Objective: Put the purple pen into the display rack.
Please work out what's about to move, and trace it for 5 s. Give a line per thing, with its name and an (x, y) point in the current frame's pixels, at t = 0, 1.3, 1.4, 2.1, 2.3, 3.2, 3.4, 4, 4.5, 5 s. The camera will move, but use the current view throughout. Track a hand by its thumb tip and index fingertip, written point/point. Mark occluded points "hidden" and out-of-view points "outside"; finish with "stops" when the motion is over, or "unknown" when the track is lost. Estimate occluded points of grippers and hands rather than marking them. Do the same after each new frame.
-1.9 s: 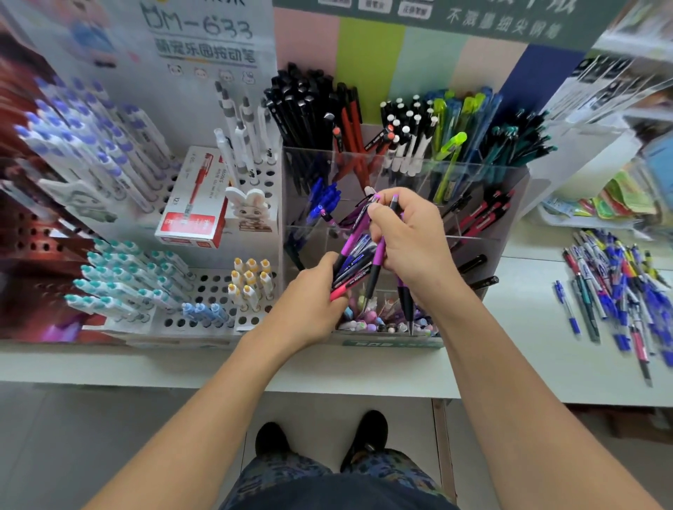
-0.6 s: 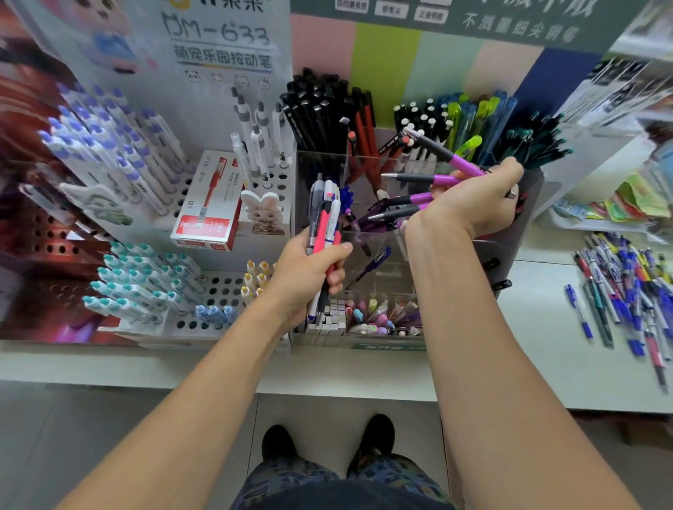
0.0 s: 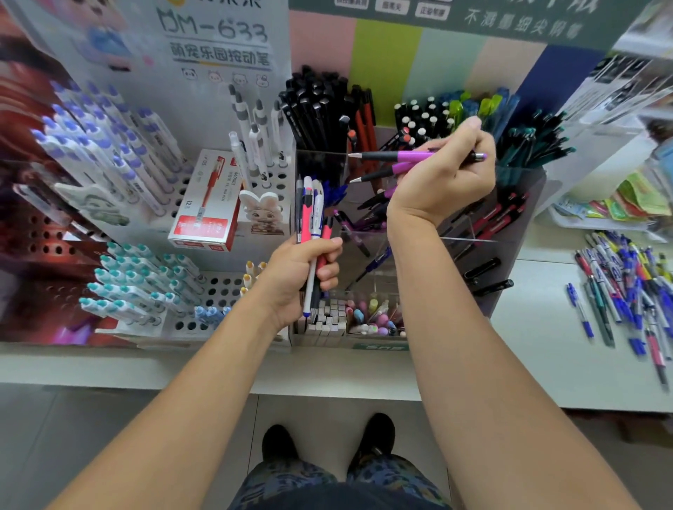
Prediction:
bunch of purple pens: (412, 161) (395, 177) (396, 175) (383, 191) (378, 201) (362, 211) stops
bunch of assorted pens: (313, 229) (309, 223) (312, 223) (314, 224) (319, 221) (307, 224) (304, 227) (316, 226) (418, 247) (433, 249)
pink and black pens: hidden hidden hidden hidden hidden hidden hidden (310, 230) (422, 246) (541, 282)
left hand: (341, 243)/(328, 244) (336, 234)/(326, 228) (340, 234)/(329, 228) (341, 239)/(332, 233) (345, 240)/(337, 232) (335, 241)/(328, 232) (333, 241)/(326, 227) (353, 244)/(349, 224) (446, 258)/(434, 268) (445, 273)/(435, 269)
right hand: (473, 124)/(443, 137) (434, 136)/(419, 156) (432, 133)/(420, 156) (400, 149)/(392, 175) (397, 153)/(396, 182) (373, 211)/(372, 185) (368, 214)/(366, 180) (400, 200)/(390, 200) (440, 249)/(436, 260) (525, 242)/(513, 238)

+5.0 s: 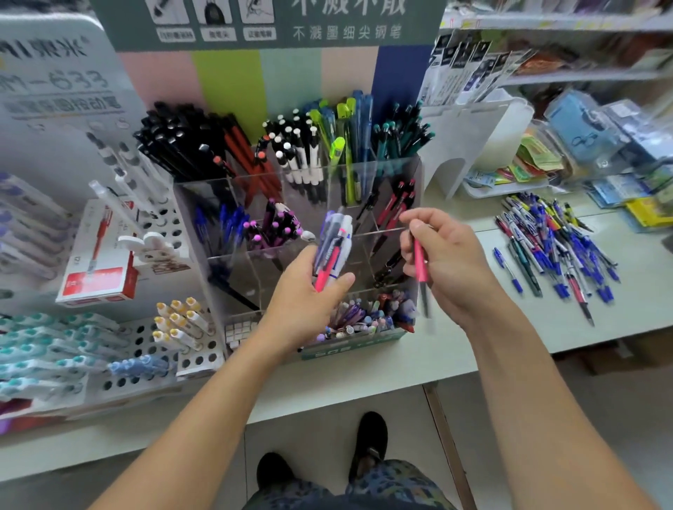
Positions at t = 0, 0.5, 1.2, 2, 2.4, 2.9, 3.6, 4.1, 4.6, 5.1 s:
bunch of assorted pens: (332, 250) (344, 248) (341, 237) (318, 252) (309, 261) (305, 267) (305, 273) (281, 238) (256, 227) (251, 253)
pink and black pens: (420, 261) (408, 301) (421, 233) (406, 198) (393, 206) stops
white pens with blue clips: hidden hidden (349, 228) (327, 243) (319, 255) (317, 258) (322, 306) (329, 251) (367, 174) (323, 219)
pair of blue pens: hidden hidden hidden hidden hidden hidden hidden hidden (252, 225) (260, 247)
grey pen: hidden hidden (333, 228) (308, 241) (296, 252) (293, 257) (310, 269) (284, 233) (258, 223) (234, 260)
left hand: (348, 270)/(339, 268) (372, 272)/(354, 255) (352, 241)/(360, 242) (336, 260)/(343, 260) (329, 273)/(336, 270) (327, 276)/(327, 284) (328, 313)/(325, 282) (305, 251)/(301, 262) (269, 237)/(274, 229) (260, 266)/(287, 260)
right hand: (410, 226)/(397, 224) (351, 243)/(363, 252) (425, 199)/(423, 192) (402, 177)/(398, 194) (398, 198)/(407, 181) (314, 253)/(313, 263) (317, 273)/(321, 284) (338, 229)/(331, 230) (379, 156)/(377, 152) (308, 217)/(310, 215)

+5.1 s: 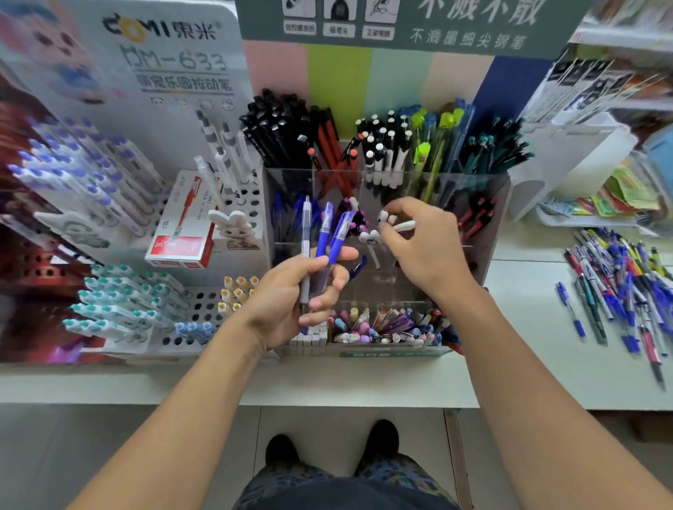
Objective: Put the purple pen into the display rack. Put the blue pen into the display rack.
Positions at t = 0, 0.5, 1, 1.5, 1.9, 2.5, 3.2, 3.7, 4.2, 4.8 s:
white pens with blue clips: (395, 224) (379, 231) (379, 231) (379, 231) (379, 231) (379, 231) (379, 231) (379, 231) hidden hidden
pair of blue pens: (330, 242) (334, 251) (374, 274) (348, 292) (348, 292) (348, 292) (348, 292) (348, 292) hidden hidden
grey pen: (306, 250) (309, 258) (287, 267) (309, 273) (362, 238) (509, 269) (452, 285) hidden hidden hidden
left hand: (330, 261)/(356, 259) (331, 276)/(349, 270) (295, 284)/(311, 295) (298, 283)/(319, 289) (325, 247)/(333, 242) (400, 284)/(391, 267) (392, 290)/(386, 286) (533, 326)/(525, 322) (645, 326)/(600, 333) (641, 296)/(578, 282)
right hand: (380, 220)/(383, 218) (413, 231)/(421, 214) (395, 251)/(386, 262) (356, 268)/(354, 268) (392, 228)/(383, 224) (516, 251)/(519, 258) (462, 274)/(468, 267) (593, 298)/(593, 294) outside outside

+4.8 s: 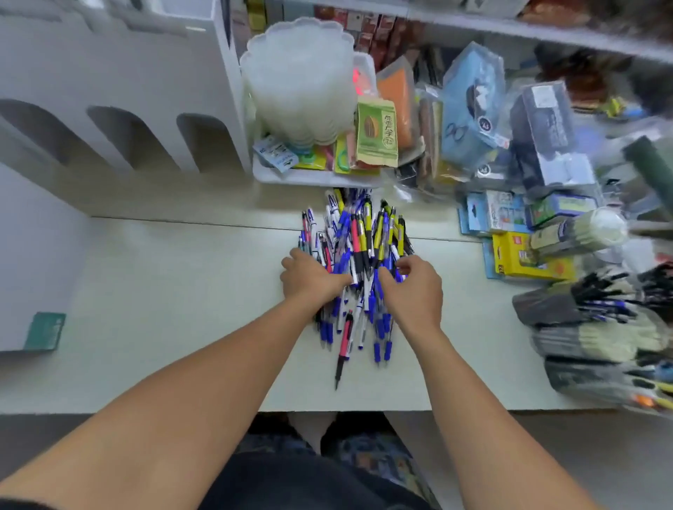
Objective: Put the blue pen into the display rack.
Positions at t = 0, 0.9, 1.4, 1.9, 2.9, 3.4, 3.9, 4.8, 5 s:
bunch of mixed blue, pink and teal pens: (324, 276) (290, 291) (280, 278) (252, 196) (289, 241) (322, 253) (343, 282) outside outside
white pen with blue trim: hidden hidden hidden hidden hidden (322, 262) (343, 283) outside outside
left hand: (352, 277)/(298, 256) (304, 272)/(308, 276) (303, 277)/(304, 258) (258, 170)/(245, 168) (313, 255)/(303, 251) (358, 270)/(348, 265) (385, 293)/(378, 284) outside outside
right hand: (385, 268)/(396, 265) (299, 252)/(301, 276) (299, 220)/(285, 219) (351, 215)/(315, 229) (300, 169)/(294, 156) (349, 222)/(343, 215) (368, 246)/(362, 235) outside outside

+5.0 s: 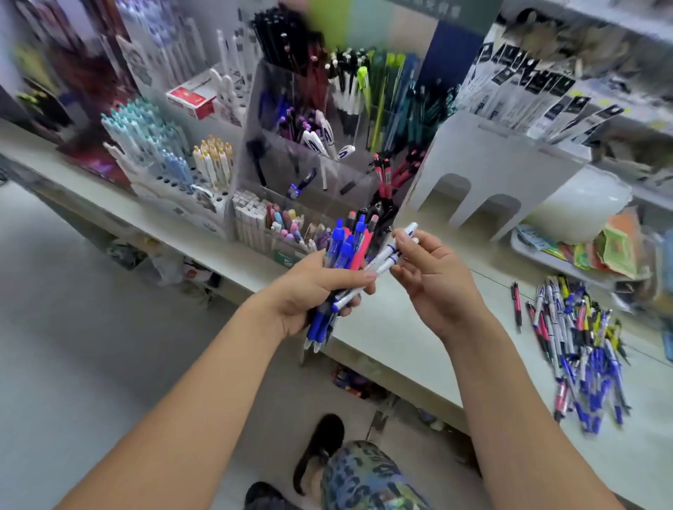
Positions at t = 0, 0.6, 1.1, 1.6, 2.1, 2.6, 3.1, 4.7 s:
bunch of mixed blue, pink and teal pens: (341, 268) (267, 169) (278, 160) (263, 154) (284, 165) (292, 171) (295, 163) (268, 114)
white pen with blue trim: (376, 265) (335, 138) (346, 147) stops
bunch of blue pens: (332, 268) (259, 174) (276, 158) (271, 151) (296, 159) (307, 164) (314, 154) (296, 118)
left hand: (377, 279)/(374, 283) (292, 170)/(287, 172) (293, 175)/(286, 171) (282, 168)/(279, 165) (286, 187)/(297, 168) (294, 194)/(308, 178) (296, 191)/(308, 180) (273, 139)/(282, 140)
right hand: (398, 236)/(392, 240) (337, 141)/(332, 140) (310, 140)/(308, 141) (295, 143)/(291, 150) (298, 147)/(292, 152) (304, 149)/(303, 156) (307, 139)/(308, 150) (304, 98)/(301, 104)

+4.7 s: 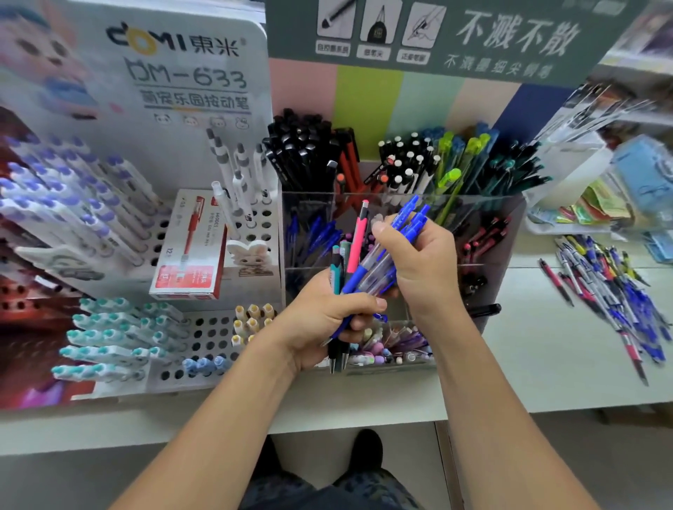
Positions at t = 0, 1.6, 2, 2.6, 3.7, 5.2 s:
bunch of mixed blue, pink and teal pens: (347, 268) (261, 264) (267, 253) (277, 270) (245, 242) (267, 251)
bunch of blue pens: (384, 258) hidden (355, 198) (400, 228) (376, 231) (391, 232)
left hand: (389, 308)/(387, 296) (308, 282)/(285, 294) (305, 260)/(267, 264) (335, 298)/(308, 273) (304, 264)/(284, 271) (319, 264)/(309, 273)

